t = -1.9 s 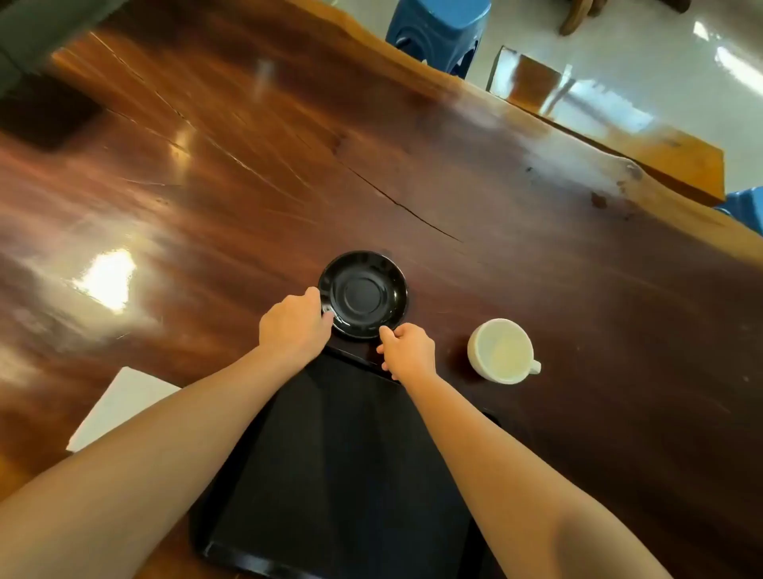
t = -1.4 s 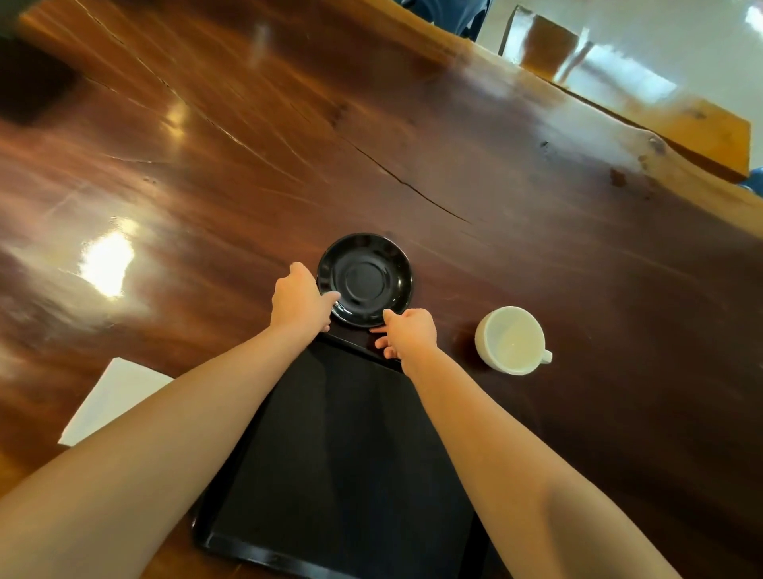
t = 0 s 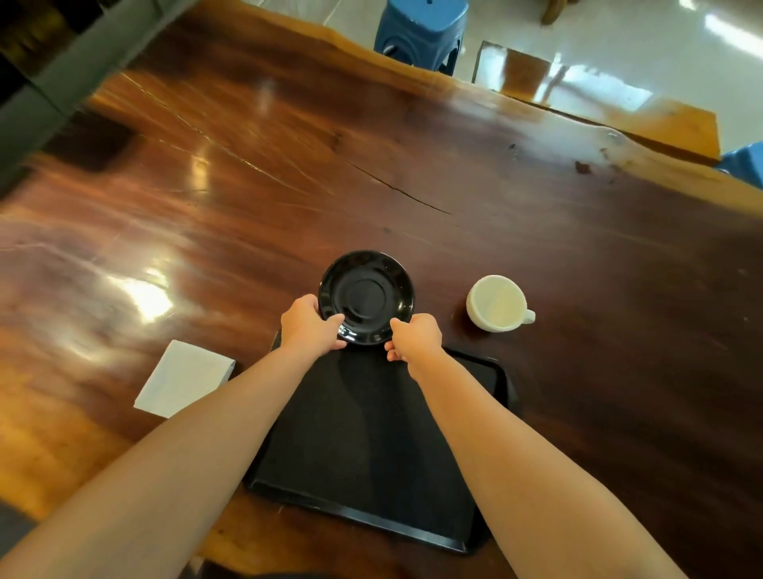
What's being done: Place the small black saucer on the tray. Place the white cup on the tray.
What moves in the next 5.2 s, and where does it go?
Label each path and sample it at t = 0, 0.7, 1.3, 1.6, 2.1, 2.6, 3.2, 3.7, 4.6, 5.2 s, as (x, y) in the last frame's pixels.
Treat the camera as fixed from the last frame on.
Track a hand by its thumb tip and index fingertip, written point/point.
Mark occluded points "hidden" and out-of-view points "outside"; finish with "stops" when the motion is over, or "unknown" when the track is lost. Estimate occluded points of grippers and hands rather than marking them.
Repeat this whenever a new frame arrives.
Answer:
small black saucer: (366, 297) (353, 339) (349, 352) (349, 357) (345, 360) (342, 361) (341, 361) stops
left hand: (340, 313)/(325, 319) (324, 360)/(310, 365) (321, 370)/(311, 375) (321, 375)/(311, 380) (316, 379)/(309, 382) (314, 382)/(300, 386) (310, 381)/(300, 387) (311, 385)/(298, 396) (429, 469)/(416, 463) (445, 402)/(438, 400)
right hand: (395, 323)/(397, 328) (385, 365)/(383, 371) (383, 374)/(380, 382) (381, 377)/(384, 377) (374, 379)/(382, 381) (374, 381)/(381, 393) (376, 387)/(376, 390) (420, 405)/(412, 404) (492, 473)/(487, 474) (517, 436)/(511, 438)

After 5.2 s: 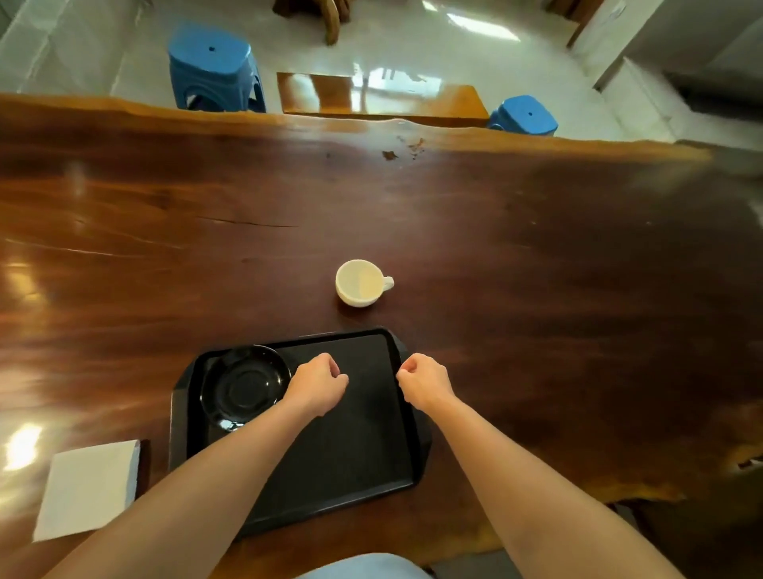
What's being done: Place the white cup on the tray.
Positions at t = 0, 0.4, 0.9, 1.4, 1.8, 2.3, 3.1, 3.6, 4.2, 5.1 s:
white cup: (360, 283) (360, 283) (360, 283) (360, 283) (361, 284) (364, 283) (357, 286) (354, 301) (357, 334) (355, 364)
left hand: (343, 374)/(337, 375) (348, 343)/(345, 345) (358, 316)/(347, 309) (371, 310)/(342, 278) (374, 299)/(341, 267) (378, 305)/(351, 268) (368, 312)/(343, 269) (370, 331)/(337, 287) (371, 363)/(339, 322) (366, 392)/(338, 353)
right hand: (404, 371)/(401, 374) (404, 336)/(403, 337) (398, 278)/(395, 268) (386, 289)/(383, 272) (361, 307)/(376, 264) (359, 302)/(371, 264) (347, 302)/(366, 263) (348, 327)/(362, 276) (354, 362)/(362, 310) (358, 389)/(358, 341)

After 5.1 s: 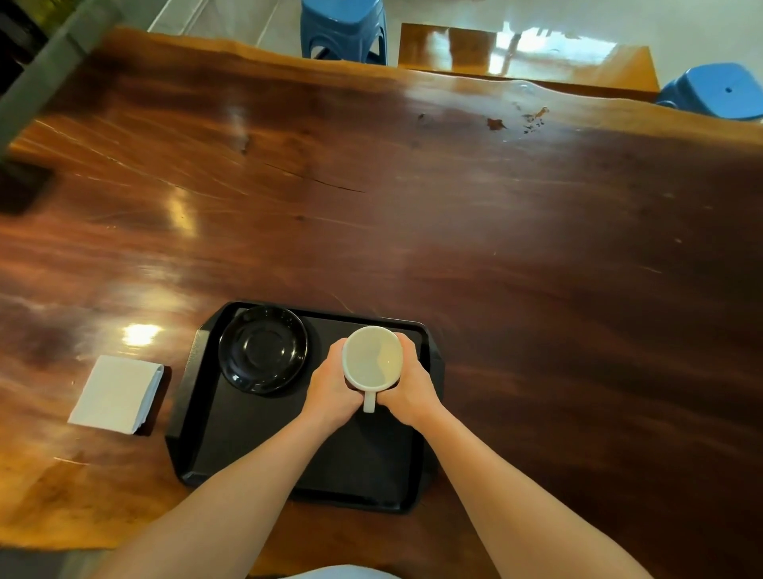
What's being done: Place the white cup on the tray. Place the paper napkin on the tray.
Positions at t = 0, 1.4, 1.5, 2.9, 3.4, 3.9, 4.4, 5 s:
white folded paper napkin: (117, 394) (117, 394) (117, 394) (117, 394) (117, 394) (122, 391) (127, 407) (100, 428)
left hand: (374, 393)/(357, 341) (362, 395)/(352, 342) (360, 397)/(349, 343) (135, 422)/(131, 425) (31, 420)/(27, 429) (78, 400)/(75, 384) (94, 402)/(90, 404) (85, 399)/(93, 419)
right hand: (366, 388)/(383, 334) (369, 384)/(383, 343) (368, 386)/(385, 344) (207, 415)/(205, 419) (119, 417)/(125, 415) (125, 402)/(167, 380) (136, 403)/(163, 394) (110, 414)/(122, 407)

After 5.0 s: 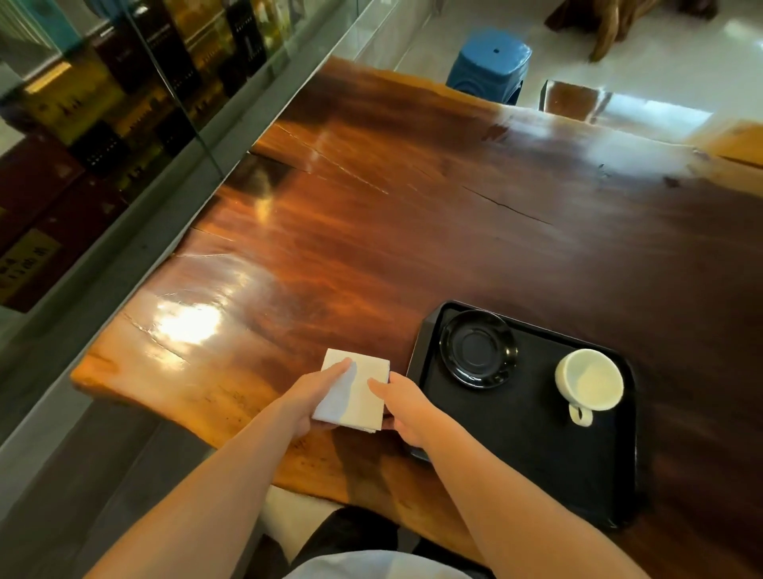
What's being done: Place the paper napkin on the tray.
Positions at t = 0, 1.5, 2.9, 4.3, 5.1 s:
white folded paper napkin: (352, 390) (453, 425) (466, 426) (464, 427) (473, 438)
left hand: (351, 362)/(343, 382) (439, 387)/(436, 396) (447, 437)/(437, 440) (433, 442)/(427, 455) (440, 424)/(432, 426)
right hand: (370, 379)/(368, 376) (473, 423)/(473, 428) (478, 470)/(479, 455) (489, 460)/(488, 457) (511, 448)/(516, 460)

